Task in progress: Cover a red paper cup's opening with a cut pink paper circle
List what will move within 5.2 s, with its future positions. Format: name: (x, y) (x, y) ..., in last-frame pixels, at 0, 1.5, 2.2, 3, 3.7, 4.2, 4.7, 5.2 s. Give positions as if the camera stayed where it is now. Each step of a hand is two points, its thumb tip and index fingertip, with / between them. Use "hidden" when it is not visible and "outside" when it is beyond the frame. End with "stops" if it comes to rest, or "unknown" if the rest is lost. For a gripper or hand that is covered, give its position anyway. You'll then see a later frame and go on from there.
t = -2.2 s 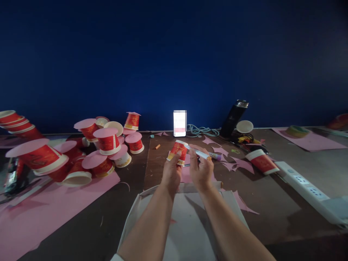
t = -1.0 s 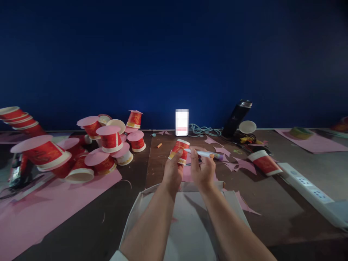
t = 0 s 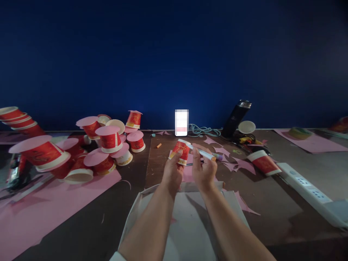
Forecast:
right hand: (195, 151)/(192, 146) (194, 152)/(190, 149) (193, 151)/(190, 149) (194, 152)/(190, 148) (196, 151)/(192, 148) (195, 151)/(191, 150) (202, 148)/(201, 140) (197, 150)/(199, 142)

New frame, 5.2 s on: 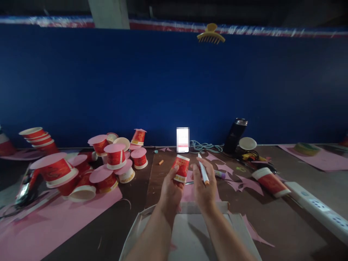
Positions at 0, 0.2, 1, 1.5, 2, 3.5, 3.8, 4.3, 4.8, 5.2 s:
red paper cup: (181, 169) (181, 170) (183, 168) (195, 162) (195, 162) (187, 158) stops
white pen: (203, 171) (204, 171) (198, 164) hidden hidden hidden hidden hidden hidden hidden
left hand: (177, 167)/(177, 166) (178, 168)/(178, 166) (180, 167)/(183, 162) (184, 168)/(189, 167) (192, 172)/(191, 169) (193, 172)/(193, 170) unknown
right hand: (196, 167)/(198, 159) (200, 166)/(199, 159) (193, 163)/(189, 161) (203, 161)/(199, 160) (204, 160)/(200, 157) (194, 165)/(194, 162) (193, 165)/(192, 163) stops

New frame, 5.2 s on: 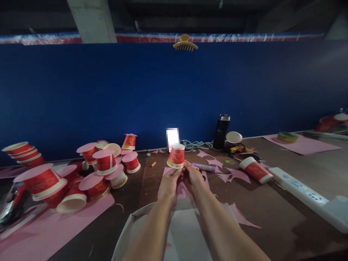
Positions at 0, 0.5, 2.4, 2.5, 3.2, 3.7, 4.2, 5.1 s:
red paper cup: (176, 156) (174, 154) (150, 167) stops
white pen: hidden (193, 165) (189, 163) (187, 164) (180, 168) (186, 165) (190, 164) (186, 164)
left hand: (182, 169)/(183, 169) (174, 165)/(174, 165) unknown
right hand: (181, 163)/(181, 161) (185, 161)/(187, 158) (184, 159)/(182, 159) (182, 160)/(180, 161) (176, 166)/(174, 168) (183, 161)/(181, 160) (188, 159)/(184, 158) (183, 160)/(180, 160)

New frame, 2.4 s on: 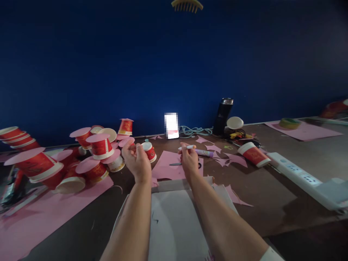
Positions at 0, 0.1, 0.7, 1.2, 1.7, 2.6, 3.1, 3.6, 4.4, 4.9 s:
white pen: (188, 147) (185, 148) (178, 152) (184, 150) (188, 148) (184, 149) (185, 146) (184, 147) stops
right hand: (182, 143)/(181, 144) (180, 145)/(178, 145) (174, 150)/(172, 153) (181, 146)/(179, 145) (186, 144)/(183, 143) (181, 144)/(178, 145) (184, 142)/(181, 142) (181, 144)/(179, 147) stops

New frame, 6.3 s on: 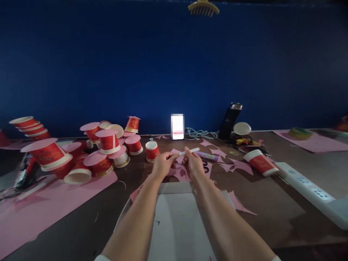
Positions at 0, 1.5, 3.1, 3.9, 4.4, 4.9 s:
white pen: (188, 152) (166, 152) (164, 154) (165, 154) hidden hidden
black-handled scissors: (204, 166) (204, 166) (192, 149) (185, 144) (170, 150) (183, 145)
purple glue stick: (208, 156) (200, 153) (207, 145) stops
pink paper sheet with curved cutouts: (181, 169) (181, 169) (183, 168) (181, 166) (192, 158) (192, 158)
left hand: (180, 154)/(178, 157) (173, 163)/(173, 161) (175, 181)/(179, 170) (178, 169)/(178, 167) unknown
right hand: (185, 146)/(187, 154) (202, 148)/(203, 146) (193, 150)/(192, 146) (188, 148)/(186, 141) (168, 157)/(165, 149) (178, 150)/(174, 141)

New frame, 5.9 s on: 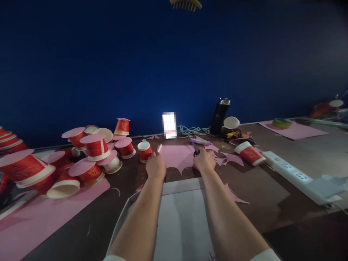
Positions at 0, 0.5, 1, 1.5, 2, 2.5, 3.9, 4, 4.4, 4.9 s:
red paper cup: (145, 152) (145, 152) (145, 152) (145, 152) (145, 152) (145, 152) (158, 146) (155, 143) (159, 155) (163, 156)
white pen: (159, 149) (172, 151) (185, 149) (187, 149) (198, 143) (194, 148) (180, 155) (180, 155) (181, 154) (183, 150)
pink paper sheet with curved cutouts: (177, 157) (176, 159) (177, 159) (171, 156) (177, 159) (171, 161) stops
left hand: (157, 159)/(159, 156) (166, 157)/(166, 156) (175, 156)/(172, 148) (179, 157)/(176, 162) (169, 157)/(167, 161) (149, 159)/(138, 156) (159, 145)/(156, 136) (156, 143)/(151, 135) (161, 153)/(153, 143) (166, 157)/(159, 144)
right hand: (197, 154)/(199, 149) (180, 150)/(178, 153) (180, 145)/(183, 150) (182, 145)/(182, 152) (194, 140)/(192, 143) (187, 147)/(188, 143) (175, 157)/(172, 154) (175, 157)/(172, 154) (175, 157)/(173, 154) (179, 149)/(177, 147)

